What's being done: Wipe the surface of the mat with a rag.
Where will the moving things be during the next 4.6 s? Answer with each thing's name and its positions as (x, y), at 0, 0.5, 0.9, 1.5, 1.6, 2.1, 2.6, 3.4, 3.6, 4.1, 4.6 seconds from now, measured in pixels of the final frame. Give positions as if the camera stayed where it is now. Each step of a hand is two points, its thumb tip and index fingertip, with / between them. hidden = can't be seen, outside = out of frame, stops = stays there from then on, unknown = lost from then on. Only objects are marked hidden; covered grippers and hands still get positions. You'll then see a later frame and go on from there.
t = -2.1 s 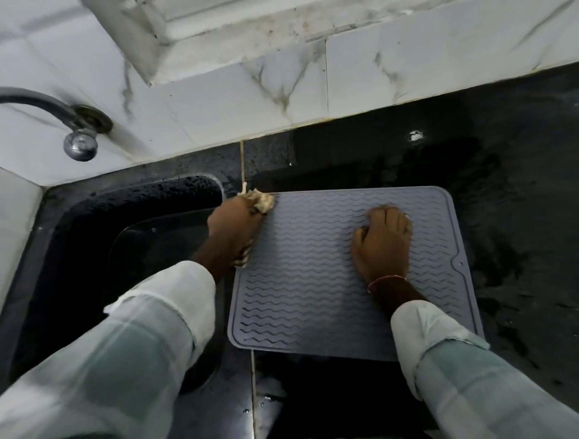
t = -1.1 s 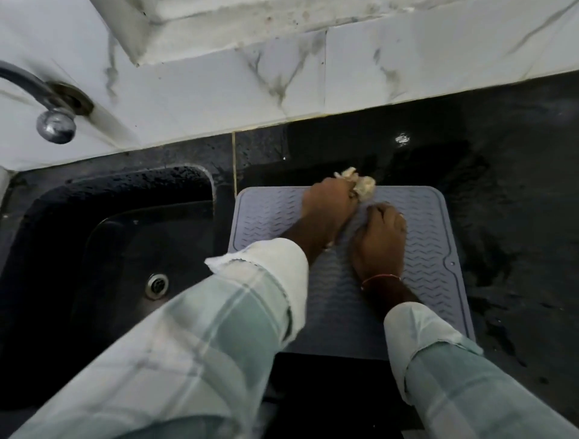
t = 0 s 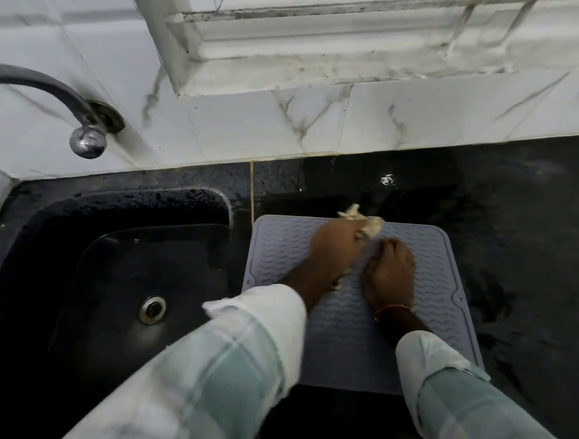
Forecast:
beige and black checkered rag: (356, 238) (280, 234) (257, 238) (242, 331) (264, 310) (278, 340) (370, 349) (474, 359) (468, 354) (288, 212) (313, 207)
left hand: (370, 227)/(367, 223) (292, 220)/(281, 223) (269, 227)/(259, 222) (251, 324)/(245, 304) (270, 319)/(265, 286) (243, 333)/(203, 313) (238, 332)/(199, 308) (241, 335)/(220, 302) (246, 326)/(227, 287) (303, 261)/(275, 237) (298, 243)/(274, 219)
right hand: (375, 255)/(382, 247) (376, 257)/(383, 245) (376, 260)/(383, 249) (369, 259)/(372, 252) (320, 269)/(328, 254) (263, 377)/(246, 374) (374, 401)/(356, 385) (509, 427)/(472, 409) (480, 384)/(461, 368) (281, 222)/(263, 214) (293, 218)/(290, 215)

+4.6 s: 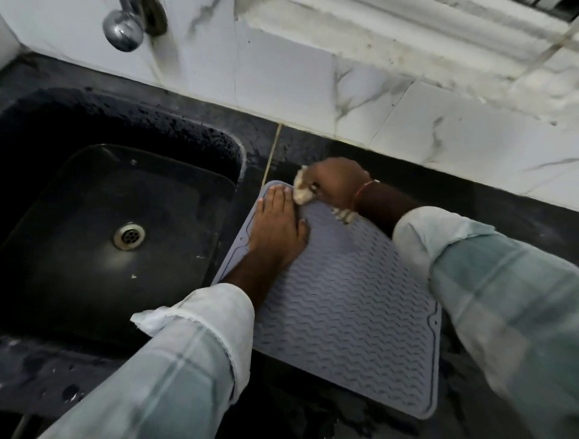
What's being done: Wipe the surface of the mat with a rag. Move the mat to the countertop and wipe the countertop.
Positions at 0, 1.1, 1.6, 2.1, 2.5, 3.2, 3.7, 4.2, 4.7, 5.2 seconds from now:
gray ribbed silicone mat: (337, 290) (337, 290) (337, 290) (337, 290) (337, 290) (389, 276) (412, 224) (421, 218) stops
beige and black checkered rag: (321, 193) (434, 252) (417, 387) (451, 393) (428, 381) stops
left hand: (303, 218)/(286, 188) (302, 216)/(281, 189) (303, 219)/(282, 191) (291, 211)/(288, 202) (261, 243)/(255, 224) (303, 183)/(296, 197) (343, 196)/(325, 202) (340, 178)/(336, 187) (346, 194)/(326, 187) (341, 206)/(341, 191)
right hand: (307, 192)/(304, 188) (443, 252)/(439, 254) (409, 369)/(416, 358) (487, 383)/(482, 378) (463, 342)/(481, 335) (500, 271)/(502, 286) (489, 249)/(488, 262) (503, 222)/(500, 227) (499, 239)/(496, 251) (506, 242)/(506, 252)

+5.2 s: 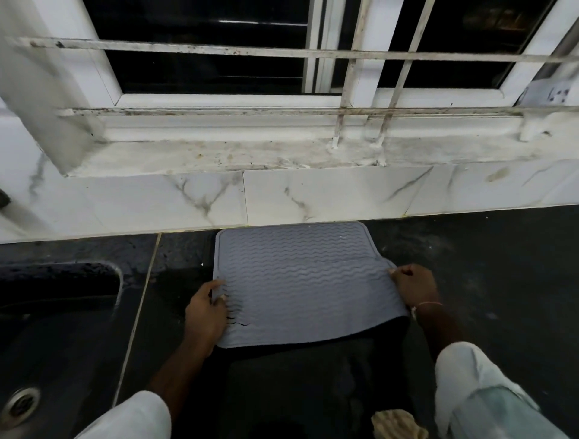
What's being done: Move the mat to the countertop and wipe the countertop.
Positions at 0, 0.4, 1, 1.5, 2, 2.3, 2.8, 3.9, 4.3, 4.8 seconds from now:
beige and black checkered rag: (398, 429) (398, 429) (398, 429) (398, 429) (398, 429) (398, 429) (329, 400) (151, 400) (180, 375) (157, 324)
left hand: (221, 297)/(220, 281) (222, 295)/(214, 284) (286, 278)/(277, 249) (280, 288)/(268, 259) (295, 347)/(282, 318) outside/(365, 410) outside/(321, 424) outside outside/(11, 391) outside/(11, 350)
right hand: (389, 272)/(393, 282) (388, 278)/(389, 284) (312, 263)/(333, 242) (316, 277)/(335, 254) (336, 353)/(347, 329) outside/(419, 436) (350, 426)/(340, 412) outside (61, 438)/(64, 415) (82, 335)/(91, 324)

